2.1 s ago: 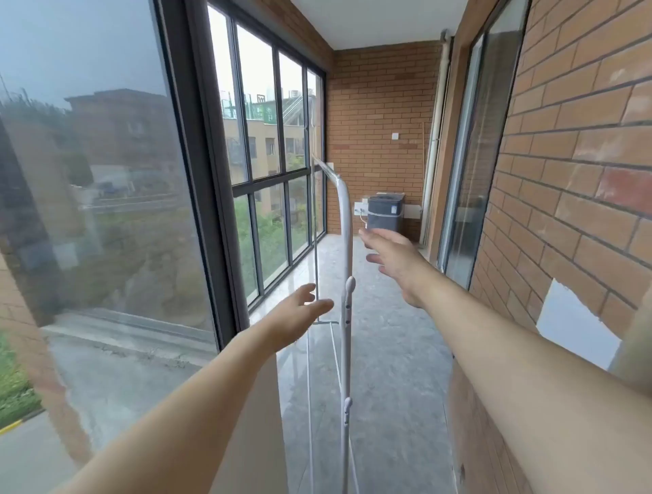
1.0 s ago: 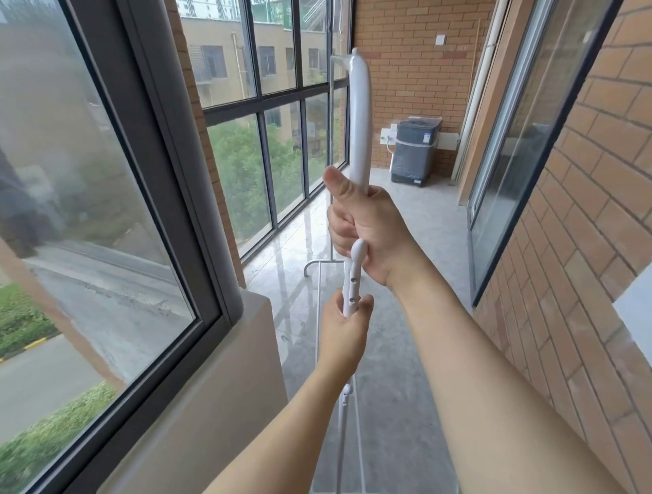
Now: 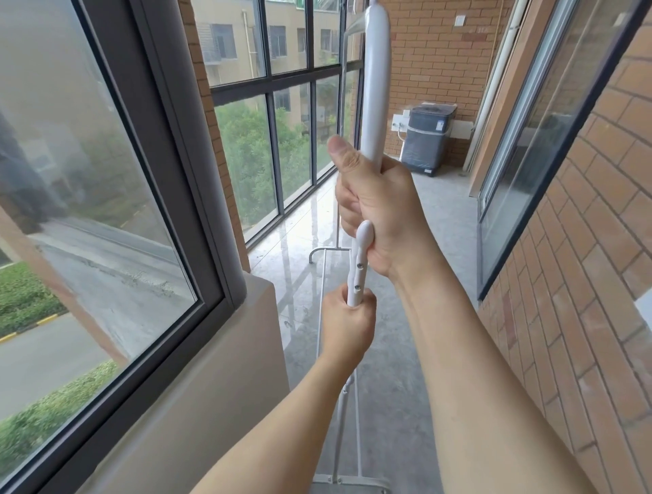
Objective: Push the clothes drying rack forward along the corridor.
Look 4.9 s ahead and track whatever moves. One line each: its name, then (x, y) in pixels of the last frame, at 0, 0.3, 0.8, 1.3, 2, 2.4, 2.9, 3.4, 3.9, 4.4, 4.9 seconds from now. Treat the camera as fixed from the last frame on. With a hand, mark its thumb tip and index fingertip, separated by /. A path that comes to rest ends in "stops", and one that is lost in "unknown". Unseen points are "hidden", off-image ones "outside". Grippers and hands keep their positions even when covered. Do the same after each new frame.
white clothes drying rack: (357, 275) (370, 249) (384, 193) (380, 142) (398, 105) (384, 93) (382, 86) (387, 78) (378, 72) (376, 71) (380, 67)
left hand: (365, 297)/(352, 310) (370, 277)/(361, 287) (386, 229)/(378, 233) (384, 179)/(376, 182) (397, 134)/(393, 137) (386, 121)/(383, 120) (383, 111)/(380, 109) (388, 100)/(385, 99) (379, 92)/(377, 92) (377, 89)/(375, 90) (381, 83)/(379, 84)
right hand: (331, 145)/(369, 190) (350, 118)/(384, 160) (360, 90)/(358, 125) (367, 61)/(385, 75) (389, 48)/(404, 57) (375, 45)/(387, 53) (375, 46)/(385, 52) (381, 43)/(388, 48) (372, 41)/(378, 46) stops

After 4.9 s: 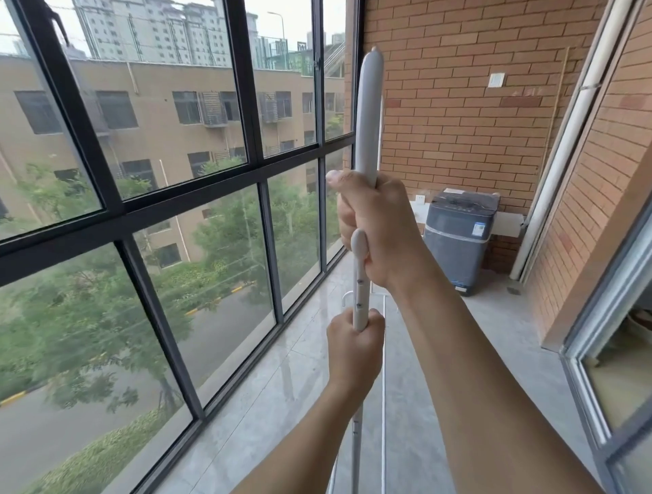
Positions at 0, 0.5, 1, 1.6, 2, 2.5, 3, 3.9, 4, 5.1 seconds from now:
white clothes drying rack: (361, 292) (334, 224) (326, 198) (333, 177) (324, 165) (324, 158) (332, 155) (321, 151) (319, 150) (311, 151)
left hand: (373, 320)/(364, 342) (344, 254)/(334, 260) (336, 224)/(326, 226) (342, 195)/(334, 202) (334, 186)/(325, 186) (331, 175)/(325, 178) (340, 169)/(334, 175) (328, 166)/(322, 167) (327, 165)/(320, 167) (318, 166)/(312, 165)
right hand: (330, 176)/(358, 202) (314, 147)/(330, 160) (310, 138)/(324, 147) (320, 127)/(330, 134) (314, 122)/(322, 127) (316, 122)/(323, 127) (325, 120)/(331, 124) (315, 120)/(320, 123) (313, 120)/(319, 124) (306, 124)/(310, 127)

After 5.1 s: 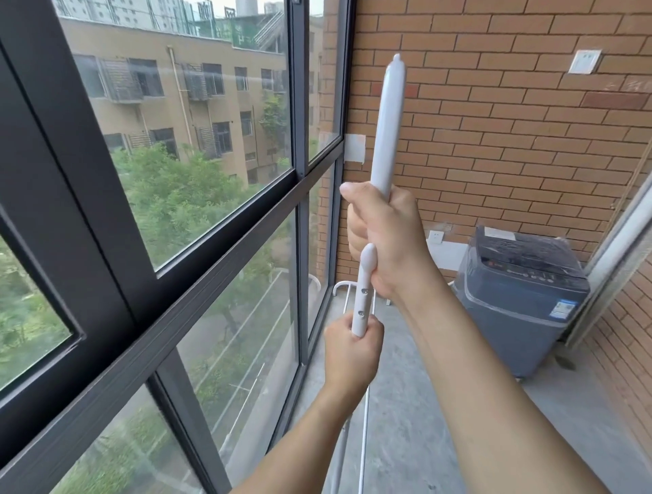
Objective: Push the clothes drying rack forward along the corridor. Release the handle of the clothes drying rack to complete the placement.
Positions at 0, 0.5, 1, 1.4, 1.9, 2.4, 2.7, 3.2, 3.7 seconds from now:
white clothes drying rack: (362, 300) (343, 297) (326, 305) (310, 306) (308, 306) (308, 305) (303, 303) (304, 307) (306, 309)
left hand: (369, 323)/(359, 342) (353, 319)/(342, 333) (341, 322)/(326, 338) (327, 322)/(316, 338) (325, 328)/(311, 343) (325, 329)/(312, 339) (317, 327)/(307, 339) (319, 330)/(307, 341) (332, 337)/(312, 344)
right hand: (341, 189)/(375, 213) (322, 197)/(350, 218) (305, 209)/(333, 231) (287, 215)/(311, 236) (282, 214)/(308, 235) (283, 213)/(310, 235) (278, 212)/(300, 234) (280, 214)/(300, 239) (287, 206)/(298, 236)

